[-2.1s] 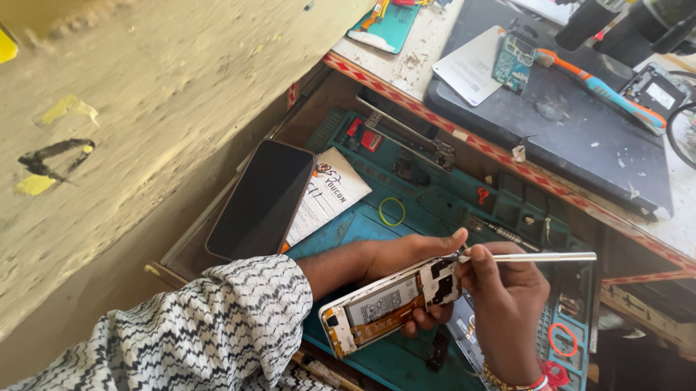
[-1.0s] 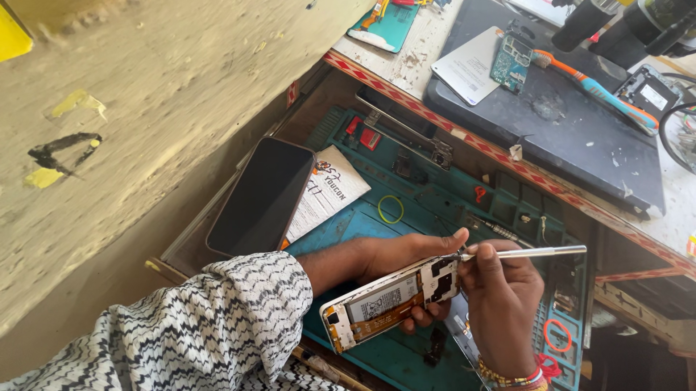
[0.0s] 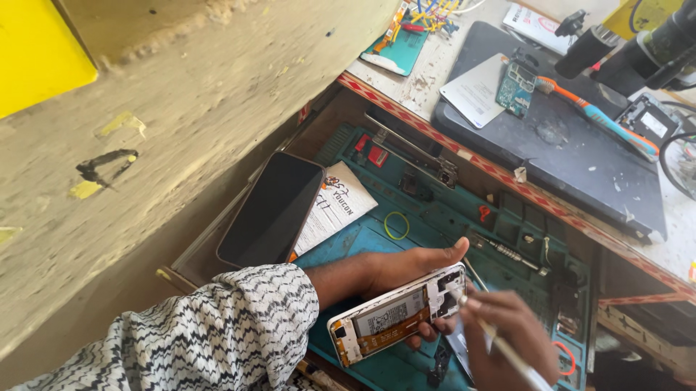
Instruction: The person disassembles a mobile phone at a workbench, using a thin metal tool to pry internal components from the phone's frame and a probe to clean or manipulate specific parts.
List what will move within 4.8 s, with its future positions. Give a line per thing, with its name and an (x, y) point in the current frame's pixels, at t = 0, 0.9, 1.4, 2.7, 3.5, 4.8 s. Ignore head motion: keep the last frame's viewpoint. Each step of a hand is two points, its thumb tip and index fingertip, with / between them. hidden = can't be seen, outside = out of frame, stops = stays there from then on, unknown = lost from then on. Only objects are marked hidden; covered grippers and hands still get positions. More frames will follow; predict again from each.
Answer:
thin silver metal blade tool: (511, 355) (469, 341) (502, 335) (497, 339) (488, 341) (498, 343)
left hand: (462, 237)/(468, 309) (467, 242)/(474, 314) (465, 245)/(448, 316) (463, 244)/(440, 321) (462, 243)/(442, 313) (463, 244)/(443, 313)
right hand: (463, 307)/(475, 303) (445, 308)/(457, 312) (462, 305)/(461, 300) (460, 306)/(458, 305) (462, 306)/(459, 312) (462, 305)/(464, 306)

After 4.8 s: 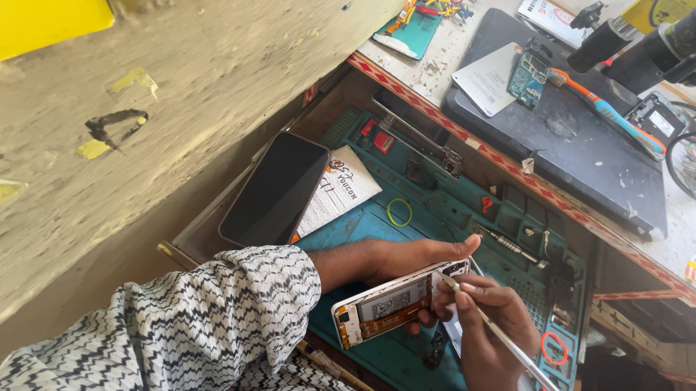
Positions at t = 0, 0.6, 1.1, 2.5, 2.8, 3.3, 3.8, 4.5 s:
thin silver metal blade tool: (499, 333) (491, 330) (487, 329) (530, 290) (524, 285) (514, 281) (451, 336) (453, 332)
left hand: (470, 235)/(445, 302) (469, 234)/(430, 294) (468, 230)/(433, 292) (470, 234)/(454, 301) (470, 233)/(448, 297) (469, 232)/(441, 291) (464, 232)/(472, 290) (461, 224)/(474, 286)
right hand: (465, 295)/(467, 295) (468, 288)/(467, 289) (460, 286)/(461, 288) (510, 277)/(502, 271) (493, 270)/(488, 266) (484, 270)/(479, 264) (433, 303)/(441, 304) (438, 295)/(444, 297)

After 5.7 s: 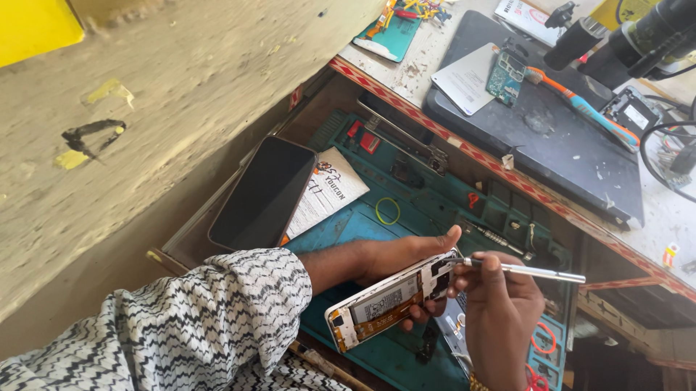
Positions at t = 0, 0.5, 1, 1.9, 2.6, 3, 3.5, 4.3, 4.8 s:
thin silver metal blade tool: (520, 269) (511, 269) stops
left hand: (455, 223)/(448, 297) (453, 225)/(437, 293) stops
right hand: (494, 261)/(476, 258) (489, 258)/(471, 256) (492, 256)/(475, 255) (478, 258)/(461, 261) (478, 259)/(459, 265) (487, 258)/(470, 257) (474, 259)/(456, 260) (476, 260)/(462, 257) (483, 256)/(468, 256)

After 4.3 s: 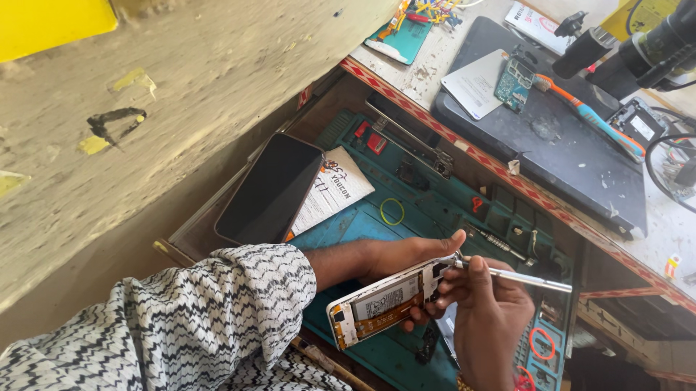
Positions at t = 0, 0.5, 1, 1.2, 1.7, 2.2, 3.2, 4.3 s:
thin silver metal blade tool: (510, 275) (512, 275) (504, 278) (497, 274) (512, 282) (516, 283) (454, 333) (444, 339)
left hand: (457, 227)/(437, 296) (456, 230)/(436, 298) (455, 227)/(433, 295) (455, 228)/(435, 294) (453, 229)/(432, 301) (455, 228)/(436, 299) (456, 230)/(456, 296) (459, 234)/(467, 289)
right hand: (481, 264)/(466, 260) (488, 260)/(472, 259) (479, 264)/(461, 263) (474, 265)/(455, 262) (487, 267)/(471, 263) (490, 266)/(473, 264) (434, 290)/(442, 296) (432, 290)/(441, 295)

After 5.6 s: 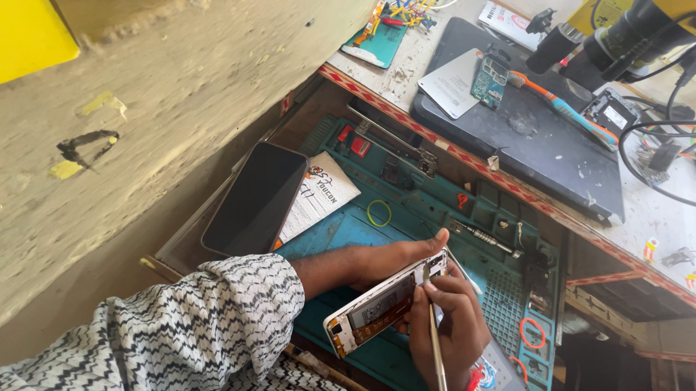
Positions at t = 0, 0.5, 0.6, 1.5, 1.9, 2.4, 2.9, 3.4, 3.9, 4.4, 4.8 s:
thin silver metal blade tool: (435, 336) (444, 330) (449, 329) (483, 318) (482, 316) (472, 316) stops
left hand: (441, 231)/(451, 288) (440, 229)/(453, 286) (441, 227)/(453, 288) (439, 222)/(427, 297) stops
right hand: (421, 289)/(430, 293) (424, 288)/(429, 292) (427, 290)/(432, 293) (443, 284)/(446, 279) (444, 285)/(447, 279) (435, 287)/(438, 284) stops

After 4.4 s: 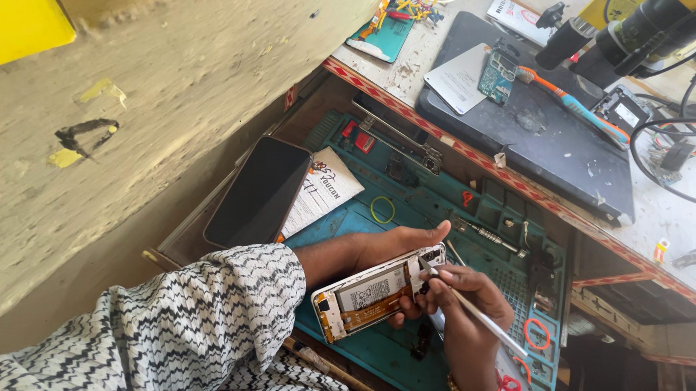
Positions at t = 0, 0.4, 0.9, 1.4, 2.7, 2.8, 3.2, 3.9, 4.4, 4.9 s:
opened white phone with exposed battery: (380, 292) (380, 292) (379, 291) (381, 289) (379, 288) (381, 289) (381, 287) (405, 270) (419, 269) (416, 268)
thin silver metal blade tool: (473, 308) (473, 310) (475, 313) (438, 335) (455, 329) (449, 334) (457, 330) (477, 316) (461, 322) (450, 329)
left hand: (445, 220)/(432, 296) (444, 220)/(432, 294) (446, 220)/(434, 291) (446, 219)/(460, 285) (444, 217)/(438, 283) (446, 218)/(439, 284) (446, 216)/(437, 285) (423, 181)/(453, 217) (413, 185)/(446, 203) (412, 184)/(445, 203)
right hand: (439, 281)/(441, 278) (437, 285)/(441, 278) (440, 282)/(444, 274) (418, 289)/(425, 288) (426, 280)/(436, 284) (422, 284)/(434, 288) (427, 279)/(436, 282) (458, 285)/(462, 288) (426, 283)/(434, 276) (421, 301)/(430, 300)

